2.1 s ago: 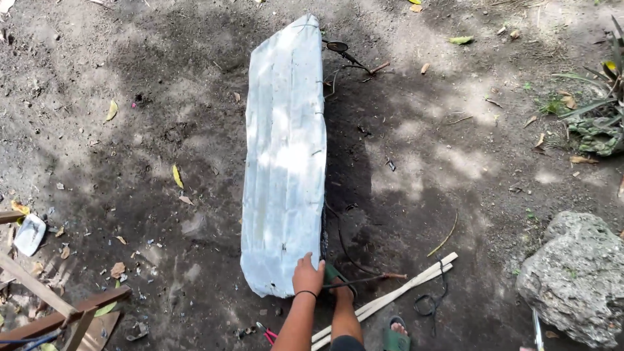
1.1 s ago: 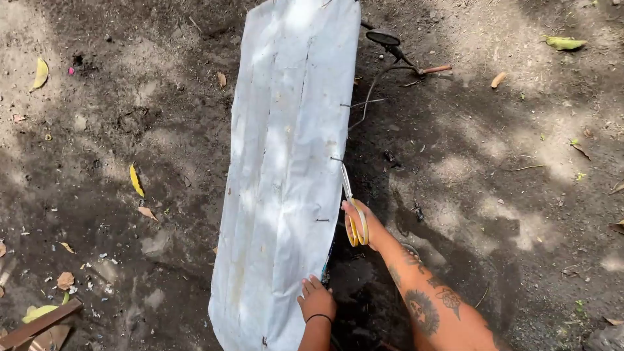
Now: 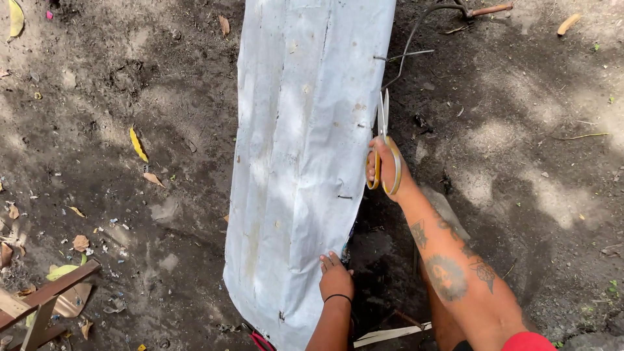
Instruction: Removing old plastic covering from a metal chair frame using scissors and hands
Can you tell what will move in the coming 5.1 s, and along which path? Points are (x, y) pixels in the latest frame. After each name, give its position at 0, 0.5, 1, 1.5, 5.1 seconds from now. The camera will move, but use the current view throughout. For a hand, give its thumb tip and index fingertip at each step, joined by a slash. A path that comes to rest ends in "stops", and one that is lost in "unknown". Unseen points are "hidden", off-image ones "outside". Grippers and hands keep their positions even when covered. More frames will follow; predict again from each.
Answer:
gold-handled scissors: (383, 142) (381, 107) (386, 95) (485, 261) outside
right hand: (376, 141)/(371, 148) (378, 91)/(370, 110) (372, 95)/(380, 109) (471, 252)/(474, 261) outside

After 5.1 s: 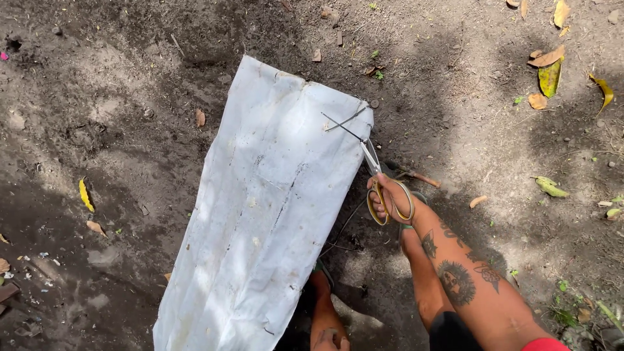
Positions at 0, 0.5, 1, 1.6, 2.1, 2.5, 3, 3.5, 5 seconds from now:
gold-handled scissors: (379, 179) (369, 181) (362, 174) (365, 177) (370, 190) (403, 156) (405, 119) (306, 143) hidden
white plastic covering: (258, 214) (258, 214) (258, 214) (258, 214) (258, 214) (258, 214) (258, 214) (257, 227) (143, 240)
right hand: (378, 173)/(366, 187) (358, 179)/(362, 184) (356, 172)/(348, 181) (368, 169)/(352, 177) (358, 182)/(356, 188) (387, 152)/(395, 155) (380, 126)/(398, 118) (305, 165)/(300, 148) unknown

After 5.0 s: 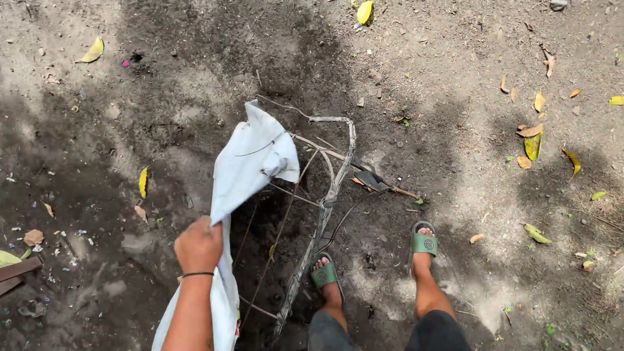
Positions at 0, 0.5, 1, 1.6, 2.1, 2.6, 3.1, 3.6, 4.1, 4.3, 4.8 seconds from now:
gold-handled scissors: hidden hidden (437, 229) outside hidden hidden outside outside (275, 299) (228, 324) outside
white plastic covering: (234, 195) (188, 216) (83, 286) outside outside outside outside outside outside outside outside
metal chair frame: (297, 219) (297, 219) (299, 263) (281, 312) outside outside outside outside outside outside outside
left hand: (215, 225)/(210, 226) (172, 227)/(171, 244) outside outside unknown

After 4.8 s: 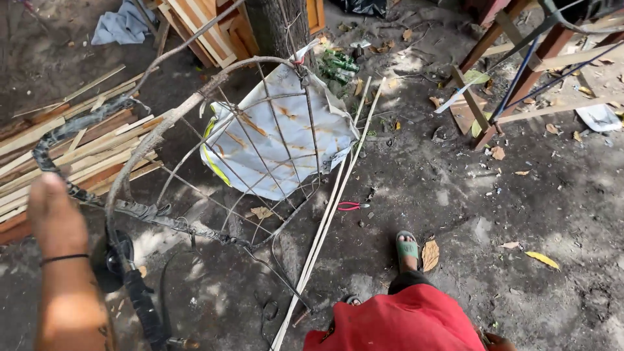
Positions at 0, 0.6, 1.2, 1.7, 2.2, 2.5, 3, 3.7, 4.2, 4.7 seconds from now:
gold-handled scissors: (475, 266) (445, 158) (320, 76) (293, 28) (360, 98) (343, 112) (339, 106) (342, 109) (358, 98) (345, 101)
white plastic covering: (279, 137) (295, 97) (281, 91) (274, 107) (288, 66) (294, 62) (297, 62) (298, 67) (291, 65) (297, 58)
metal chair frame: (216, 185) (252, 134) (236, 136) (235, 108) (244, 105) (252, 99) (254, 101) (252, 105) (255, 107) (257, 97)
left hand: (43, 172)/(65, 172) (78, 38)/(79, 60) (180, 47)/(173, 62) (214, 35)/(203, 49) (218, 34)/(206, 47) (226, 34)/(211, 45) (225, 30)/(214, 49) (224, 35)/(214, 53) (239, 28)/(224, 41) (240, 25)/(225, 37)
right hand: (474, 328)/(476, 335) (440, 164)/(433, 162) (316, 90)/(319, 76) (292, 43)/(295, 43) (355, 113)/(350, 102) (347, 118)/(338, 124) (335, 110)/(326, 112) (341, 115)/(337, 119) (372, 86)/(353, 110) (353, 92)/(343, 112)

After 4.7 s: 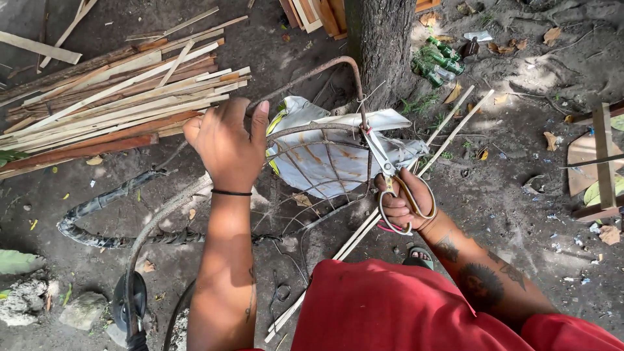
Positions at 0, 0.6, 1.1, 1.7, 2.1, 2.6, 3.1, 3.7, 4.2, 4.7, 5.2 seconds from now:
gold-handled scissors: (390, 175) (399, 159) (407, 167) (410, 148) (421, 145) (424, 146) (414, 167) (414, 153) (408, 173) (402, 196) (393, 205)
white plastic covering: (330, 148) (328, 146) (327, 151) (328, 148) (343, 137) (356, 131) (370, 126) (349, 133) (332, 126) (343, 125) (323, 122)
metal chair frame: (267, 190) (269, 192) (265, 193) (268, 192) (286, 191) (303, 189) (308, 188) (298, 185) (284, 178) (296, 182) (289, 160)
left hand: (268, 104)/(250, 111) (270, 107)/(252, 113) (262, 110)/(245, 114) (270, 114)/(250, 120) (289, 114)/(266, 118) (304, 118)/(283, 122) (314, 114)/(291, 119) (305, 119)/(285, 121) (300, 122)/(280, 115) (289, 123)/(273, 120) (283, 125)/(266, 110)
right hand: (405, 169)/(383, 187) (405, 168)/(400, 149) (426, 164)/(390, 182) (425, 134)/(411, 170) (436, 127)/(429, 168) (429, 128)/(429, 171) (411, 177)/(405, 156) (414, 155)/(410, 141) (403, 185)/(394, 179) (417, 193)/(393, 207) (409, 202)/(382, 210)

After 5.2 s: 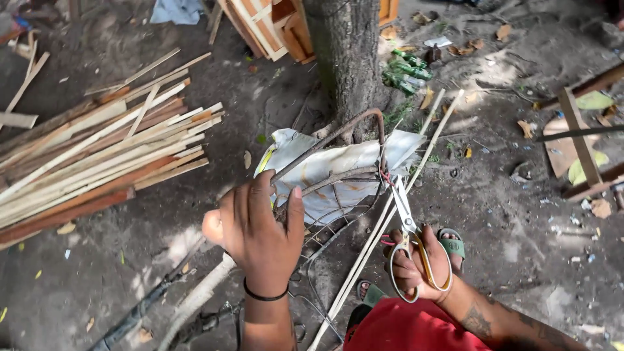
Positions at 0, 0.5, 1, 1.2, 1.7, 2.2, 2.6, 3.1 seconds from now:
gold-handled scissors: (410, 234) (392, 238) (387, 233) (386, 236) (407, 230) (432, 198) (423, 217) (431, 230)
white plastic covering: (336, 175) (328, 203) (330, 210) (330, 210) (324, 207) (325, 196) (330, 195) (332, 205)
metal chair frame: (307, 224) (303, 242) (302, 248) (302, 248) (304, 250) (307, 241) (305, 239) (311, 236)
left hand: (294, 188)/(270, 173) (296, 208)/(267, 182) (296, 210)/(267, 182) (295, 211)/(267, 183) (299, 213)/(273, 185) (299, 211)/(274, 186) (293, 208)/(268, 182) (298, 204)/(272, 178)
right hand: (426, 227)/(401, 241) (408, 239)/(380, 245) (401, 234)/(375, 240) (393, 235)/(373, 241) (392, 233)/(402, 227) (448, 211)/(435, 185) (417, 226)/(422, 204) (411, 242)/(431, 216)

